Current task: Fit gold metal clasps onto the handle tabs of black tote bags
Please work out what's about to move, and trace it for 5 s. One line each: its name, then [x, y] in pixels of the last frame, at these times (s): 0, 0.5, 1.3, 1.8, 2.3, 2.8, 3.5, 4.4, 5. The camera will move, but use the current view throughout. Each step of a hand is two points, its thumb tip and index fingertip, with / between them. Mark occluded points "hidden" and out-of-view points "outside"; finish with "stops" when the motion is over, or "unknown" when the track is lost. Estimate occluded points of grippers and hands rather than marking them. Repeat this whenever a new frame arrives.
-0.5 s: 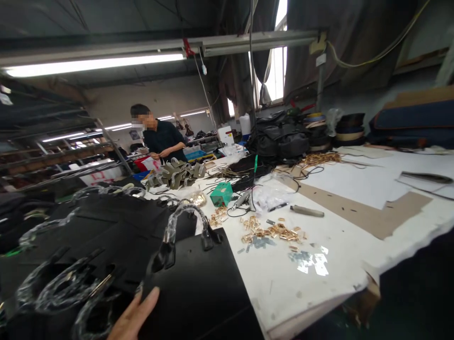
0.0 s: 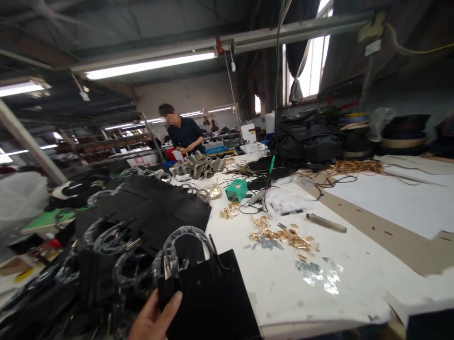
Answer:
black tote bag with wrapped handle: [209, 302] [229, 306] [240, 286] [239, 291] [231, 306] [229, 308] [229, 305] [230, 302] [234, 302]
gold metal clasp: hidden hidden hidden [244, 234] [221, 261] [218, 267] [219, 265] [221, 264] [223, 263]
left hand: [183, 294]/[179, 281] [205, 275]/[197, 271] [215, 258]/[218, 254] [213, 259]/[218, 257] [208, 267]/[211, 262] [208, 268]/[211, 262] [208, 267]/[212, 260] [218, 264]/[218, 261] [221, 263]/[221, 262]

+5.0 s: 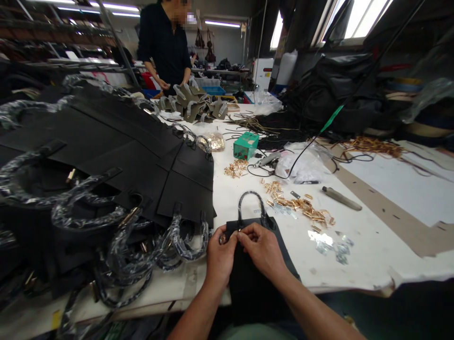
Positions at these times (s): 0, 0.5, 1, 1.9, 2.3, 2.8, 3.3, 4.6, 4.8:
black tote bag with wrapped handle: [255, 274] [255, 276] [252, 274] [247, 271] [247, 269] [248, 272] [251, 274] [256, 271] [260, 270]
left hand: [238, 231]/[235, 227] [237, 230]/[234, 229] [235, 236]/[233, 229] [230, 235]/[232, 225] [231, 235]/[232, 226] [233, 236]/[236, 228] [236, 237]/[231, 227] stops
right hand: [240, 233]/[242, 239] [241, 234]/[243, 241] [240, 232]/[242, 238] [239, 236]/[239, 232] [240, 233]/[239, 231] [240, 232]/[238, 228] [243, 234]/[241, 232] [244, 236]/[240, 234] [245, 237]/[240, 229]

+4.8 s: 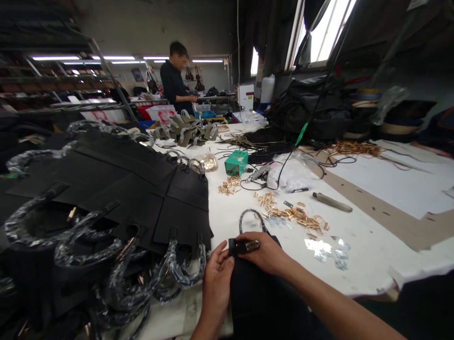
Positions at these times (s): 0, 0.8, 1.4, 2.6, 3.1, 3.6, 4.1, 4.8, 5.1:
black tote bag with wrapped handle: [259, 288] [271, 292] [269, 287] [261, 284] [256, 288] [259, 296] stops
gold metal clasp: hidden hidden hidden [268, 216] [261, 224] [277, 243] [266, 238] [266, 243] [265, 244]
left hand: [234, 256]/[227, 243] [228, 257]/[224, 243] [262, 248]/[258, 228] [261, 243]/[252, 244] [258, 243]/[251, 246] [266, 243]/[249, 244] [266, 250]/[250, 247] [264, 253]/[251, 243] [263, 253]/[251, 243]
right hand: [241, 255]/[236, 247] [284, 245]/[278, 230] [276, 236]/[268, 231] [271, 219]/[268, 215] [258, 208]/[256, 211] [281, 244]/[281, 241] [266, 242]/[264, 234] [270, 247]/[265, 242] [269, 247]/[264, 242]

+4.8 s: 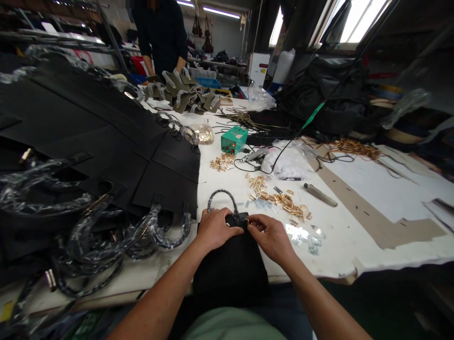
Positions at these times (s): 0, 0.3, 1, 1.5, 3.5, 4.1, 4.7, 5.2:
black tote bag with wrapped handle: [231, 263] [232, 264] [229, 264] [228, 264] [232, 265] [240, 260] [236, 243] [234, 232]
gold metal clasp: hidden hidden hidden hidden hidden [217, 228] [215, 219] [213, 214]
gold metal clasp: [248, 222] [246, 222] [242, 221] [244, 225] hidden [260, 228] [253, 218] [249, 212]
left hand: [243, 231]/[232, 219] [242, 231]/[232, 219] [240, 231]/[232, 220] [240, 234]/[234, 223] [236, 252]/[228, 225] [214, 223]/[222, 226] unknown

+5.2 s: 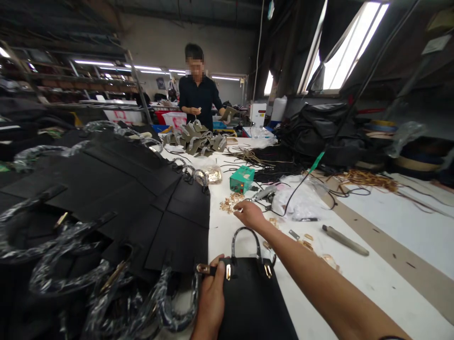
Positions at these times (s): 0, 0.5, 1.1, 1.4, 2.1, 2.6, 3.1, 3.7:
black tote bag with wrapped handle: [254, 300] [258, 299] outside outside [235, 297] [243, 327] outside [250, 339]
gold metal clasp: [228, 272] [230, 284] [232, 302] [227, 301] [227, 302] [227, 303] [230, 297] [230, 296]
left hand: [221, 261]/[225, 258] [230, 279]/[236, 265] [233, 278]/[237, 272] [235, 279]/[237, 273] [233, 284]/[229, 286] [233, 281]/[232, 285] [234, 277]/[236, 276] [231, 274]/[233, 271]
right hand: [236, 213]/[234, 211] [235, 209]/[233, 208] [243, 280]/[240, 274] [239, 279]/[237, 272] unknown

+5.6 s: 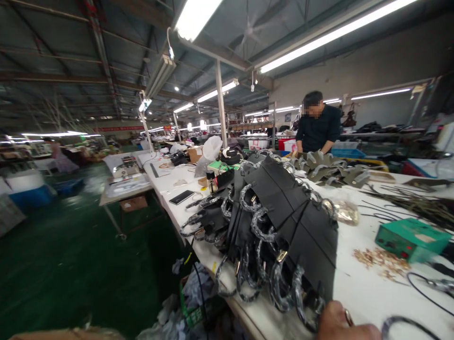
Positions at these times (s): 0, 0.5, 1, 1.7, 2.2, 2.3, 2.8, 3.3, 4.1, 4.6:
gold metal clasp: hidden outside outside outside [378, 339] [377, 339] [377, 339] outside outside outside

